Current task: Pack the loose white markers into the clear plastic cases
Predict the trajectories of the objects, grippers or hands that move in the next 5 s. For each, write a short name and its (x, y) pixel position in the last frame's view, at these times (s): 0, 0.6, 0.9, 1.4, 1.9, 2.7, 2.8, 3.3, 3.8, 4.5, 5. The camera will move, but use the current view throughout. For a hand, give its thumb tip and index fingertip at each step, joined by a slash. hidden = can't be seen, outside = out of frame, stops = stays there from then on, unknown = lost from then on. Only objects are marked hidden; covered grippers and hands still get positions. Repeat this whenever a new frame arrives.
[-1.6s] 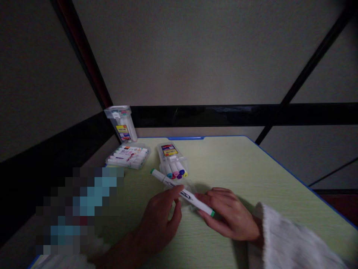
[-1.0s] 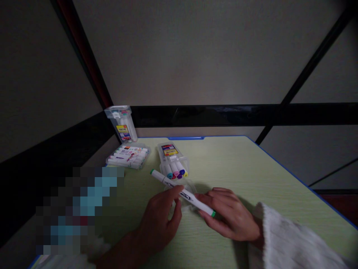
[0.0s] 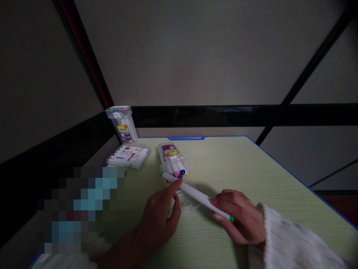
white marker with green ends: (196, 195) (194, 189) (193, 187) (191, 184) (189, 182) (188, 180) (188, 180) (187, 177) (183, 172) (180, 168) (175, 161)
left hand: (176, 199)/(182, 181) (177, 199)/(186, 177) (177, 200)/(187, 179) (178, 201)/(189, 180) (182, 209)/(194, 189) (187, 221)/(202, 199) (187, 220)/(202, 198) (186, 215)/(198, 192) (183, 209)/(192, 186) (182, 208)/(193, 185) (179, 204)/(188, 179)
right hand: (217, 214)/(209, 206) (209, 213)/(202, 206) (214, 214)/(201, 206) (208, 214)/(197, 201) (209, 209)/(204, 208) (210, 210)/(203, 206) (209, 208)/(203, 209) (208, 209)/(201, 209) (203, 207)/(193, 200) (201, 206)/(188, 195) (201, 206)/(188, 196)

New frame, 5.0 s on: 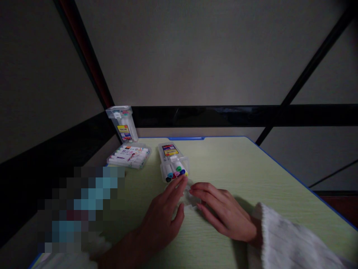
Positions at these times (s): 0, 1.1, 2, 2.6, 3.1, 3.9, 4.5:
white marker with green ends: (175, 161) (175, 161) (180, 165) (184, 175) (185, 177) (185, 178) hidden
clear plastic marker case with hinged lid: (173, 164) (173, 164) (178, 167) (182, 176) stops
left hand: (179, 203)/(188, 178) (184, 206)/(191, 207) (198, 217)/(195, 205) (194, 218)/(194, 200) (193, 217)/(194, 204) (186, 210)/(189, 196) (183, 202)/(186, 186)
right hand: (201, 205)/(188, 195) (194, 211)/(196, 213) (202, 202)/(200, 206) (203, 205)/(199, 201) (202, 207)/(198, 199) (201, 205)/(197, 185) (200, 198)/(196, 181)

